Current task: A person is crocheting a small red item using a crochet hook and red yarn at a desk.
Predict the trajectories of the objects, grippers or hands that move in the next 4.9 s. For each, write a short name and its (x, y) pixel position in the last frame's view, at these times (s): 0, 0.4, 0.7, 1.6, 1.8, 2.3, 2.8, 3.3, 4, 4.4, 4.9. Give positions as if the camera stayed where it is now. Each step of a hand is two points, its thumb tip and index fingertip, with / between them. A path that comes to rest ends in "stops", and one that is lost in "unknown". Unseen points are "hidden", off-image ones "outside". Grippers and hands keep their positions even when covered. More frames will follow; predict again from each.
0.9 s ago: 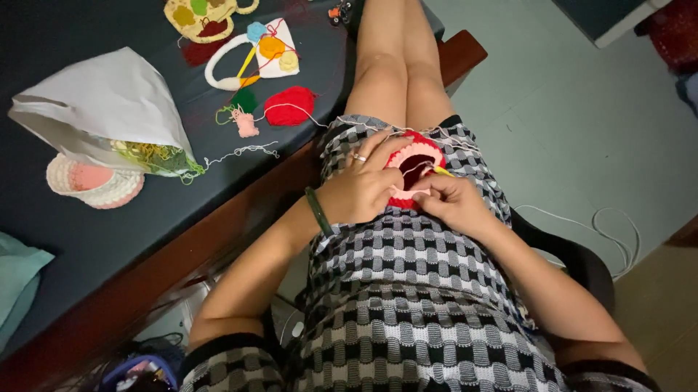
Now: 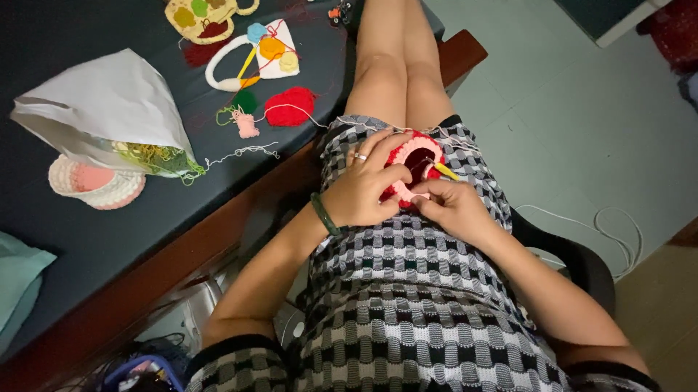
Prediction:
left hand: (396, 198)/(405, 181) (393, 191)/(405, 172) (391, 187)/(401, 164) (390, 175)/(394, 154) (388, 173)/(393, 155) (375, 170)/(394, 160) (370, 169)/(398, 159) (369, 166)/(401, 156) (374, 155)/(410, 150) (383, 147)/(418, 148) (416, 151)/(427, 148)
right hand: (417, 203)/(410, 198) (415, 205)/(408, 201) (414, 207)/(406, 201) (412, 212)/(404, 206) (413, 213)/(404, 205) (412, 212)/(404, 206) (413, 214)/(403, 206) (412, 217)/(403, 207) stops

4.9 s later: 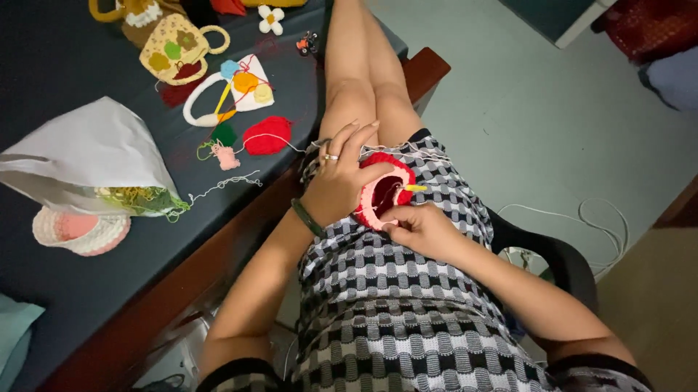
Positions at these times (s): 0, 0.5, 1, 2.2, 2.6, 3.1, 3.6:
red crochet piece with pink rim: (384, 191) (386, 191) (387, 191) (388, 181) (385, 189) (385, 214) (389, 217)
yellow crochet hook: (413, 187) (414, 188) (414, 189) (411, 183) (402, 189) (413, 204) (416, 215)
left hand: (384, 169)/(395, 165) (390, 169)/(395, 172) (398, 170)/(397, 174) (395, 193)/(396, 179) (389, 192)/(393, 181) (387, 208)/(399, 204) (394, 229)/(401, 220)
right hand: (387, 232)/(379, 228) (387, 231)/(378, 228) (389, 231)/(379, 229) (380, 236)/(385, 229) (403, 200)/(411, 178) (412, 211)/(407, 193) (423, 220)/(406, 209)

